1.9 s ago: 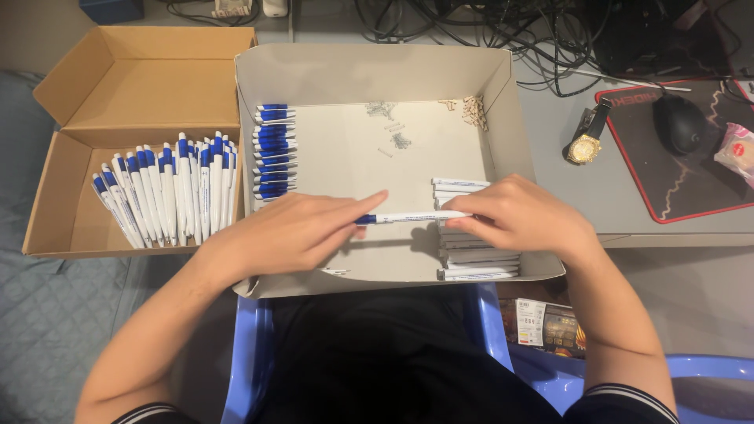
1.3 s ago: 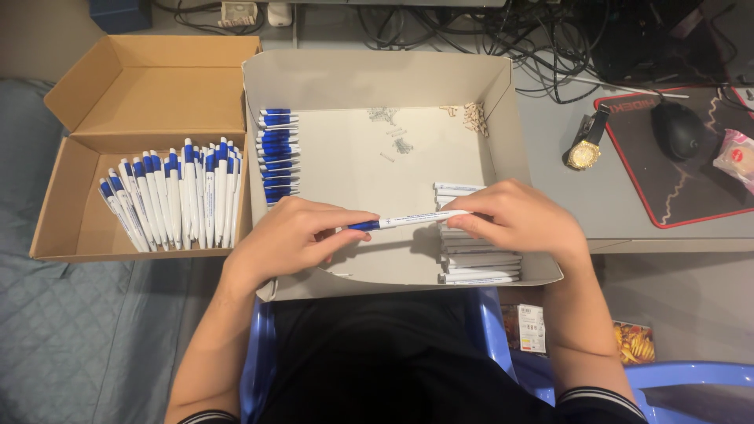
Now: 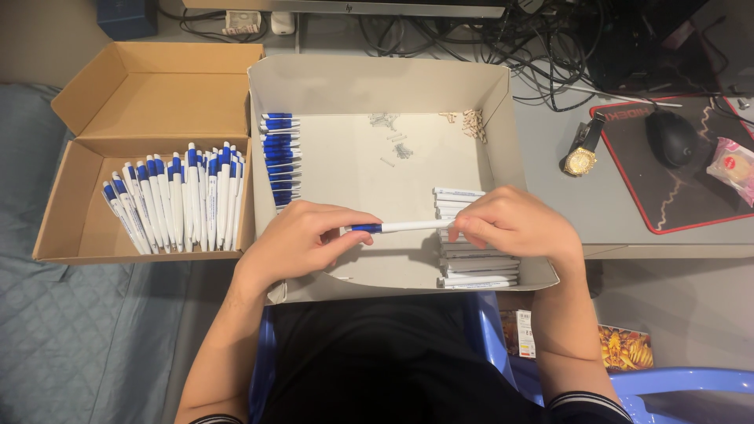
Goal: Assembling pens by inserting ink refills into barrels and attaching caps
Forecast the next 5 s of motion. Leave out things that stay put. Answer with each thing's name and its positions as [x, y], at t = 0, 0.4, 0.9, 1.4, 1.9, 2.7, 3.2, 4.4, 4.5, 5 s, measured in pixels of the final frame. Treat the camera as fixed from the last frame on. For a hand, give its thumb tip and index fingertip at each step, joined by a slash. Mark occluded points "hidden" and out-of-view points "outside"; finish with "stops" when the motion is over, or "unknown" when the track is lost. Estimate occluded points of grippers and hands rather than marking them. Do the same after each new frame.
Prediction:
left hand: [363, 234]/[381, 225] [359, 232]/[379, 223] [358, 231]/[376, 225] [358, 230]/[377, 222] [359, 233]/[376, 224] [364, 240]/[378, 223] [363, 243]/[375, 225] [357, 220]/[368, 235] stops
right hand: [453, 220]/[482, 248] [455, 234]/[444, 204] [462, 221]/[450, 209] [461, 220]/[451, 211] [461, 221]/[450, 217] [460, 214]/[460, 230] [460, 209]/[473, 234] [461, 220]/[449, 208] stops

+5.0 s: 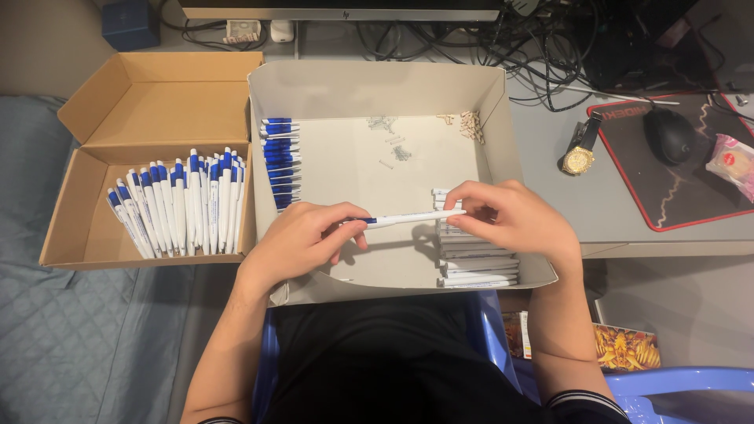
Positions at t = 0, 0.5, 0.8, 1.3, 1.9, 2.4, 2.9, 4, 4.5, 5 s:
right hand: [461, 218]/[448, 208] [460, 216]/[450, 213] [459, 216]/[448, 214] [458, 216]/[449, 218] [459, 211]/[454, 225] [456, 210]/[472, 235] [459, 215]/[451, 220] [456, 213]/[453, 225] [457, 214]/[474, 238] [457, 212]/[461, 230]

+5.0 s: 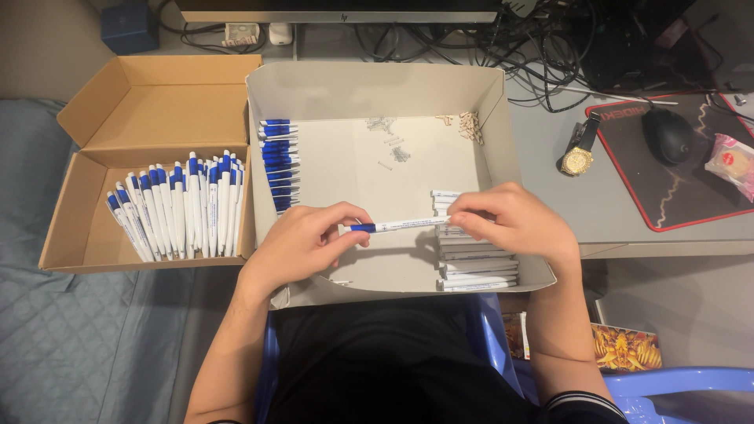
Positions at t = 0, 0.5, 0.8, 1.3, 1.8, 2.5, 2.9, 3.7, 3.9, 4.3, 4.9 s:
right hand: [455, 213]/[459, 231] [453, 218]/[443, 225] [451, 216]/[456, 235] [453, 215]/[474, 238] [450, 221]/[452, 229] [451, 218]/[436, 225] [451, 218]/[451, 235] [449, 225]/[453, 231] [447, 225]/[451, 236] [446, 225]/[451, 239] [447, 227]/[472, 244]

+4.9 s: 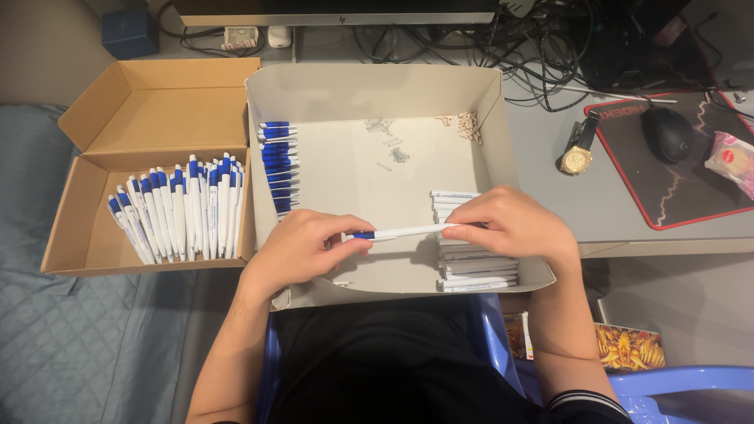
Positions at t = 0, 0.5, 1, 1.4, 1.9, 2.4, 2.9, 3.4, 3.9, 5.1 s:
white pen with blue cap: [402, 232] [400, 221] [265, 171] [192, 154] [197, 186] [204, 202] [205, 204] [206, 181] stops
left hand: [362, 243]/[373, 235] [364, 236]/[372, 222] [240, 135]/[253, 131] [181, 105]/[183, 87] [197, 137]/[195, 132] [208, 162]/[201, 152] [213, 165]/[200, 155] [222, 125]/[221, 133] [345, 269]/[344, 260] [386, 245]/[380, 245]
right hand: [446, 228]/[471, 244] [450, 222]/[446, 231] [451, 224]/[448, 234] [444, 228]/[451, 235] [444, 228]/[450, 236] [445, 229]/[449, 238] [445, 229]/[449, 237] [445, 230]/[449, 238] [449, 226]/[444, 233] [447, 226]/[442, 231]

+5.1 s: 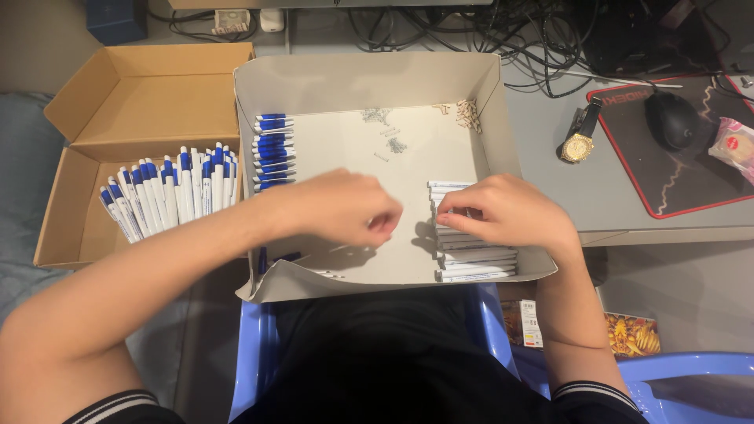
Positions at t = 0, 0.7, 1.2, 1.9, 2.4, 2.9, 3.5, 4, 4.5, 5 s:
small metal spring: [381, 157] [381, 157] [381, 157] [385, 156] [389, 155] [398, 164] [398, 168] [401, 172] [408, 176] [431, 181]
left hand: [383, 236]/[377, 235] [417, 170]/[421, 171] [376, 148]/[374, 141] [372, 155]/[368, 154] [383, 157]/[380, 154] [387, 160]/[383, 157] [389, 162]/[382, 161] [392, 163]/[386, 162] [397, 166]/[390, 166] [421, 175]/[427, 177]
right hand: [446, 216]/[440, 221] [449, 214]/[446, 215] [450, 212]/[457, 222] [450, 212]/[468, 227] [451, 210]/[471, 228] [452, 207]/[472, 227] [451, 207]/[473, 225] [451, 205]/[461, 222] [452, 203]/[446, 211] [450, 202]/[446, 213]

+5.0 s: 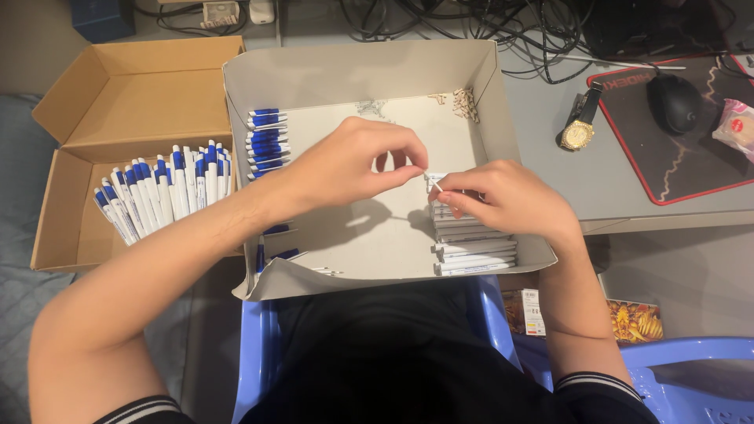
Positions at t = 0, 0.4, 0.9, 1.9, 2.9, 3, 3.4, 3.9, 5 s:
thin white ink refill: [438, 186] [443, 193] [381, 166] [350, 164] [363, 174] [366, 174] [378, 183] hidden hidden
small metal spring: [425, 174] [435, 171] [402, 144] [382, 162] [387, 173] [389, 173] hidden hidden hidden
white pen barrel: [439, 175] [439, 175] [439, 175] [432, 164] [422, 177] [423, 178] [421, 187] [393, 190] [392, 190]
left hand: [415, 168]/[421, 170] [447, 182]/[446, 184] [399, 158]/[400, 162] [368, 163]/[371, 171] [370, 176]/[372, 179] [371, 178]/[373, 180] [393, 190]/[385, 182] [366, 191]/[354, 188] [362, 190]/[352, 188]
right hand: [447, 195]/[443, 206] [444, 196]/[444, 214] [452, 159]/[449, 161] [452, 171]/[453, 171] [436, 186]/[446, 181] [435, 188]/[444, 183] [421, 196]/[431, 190] [468, 261]/[492, 239] [464, 243]/[485, 223]

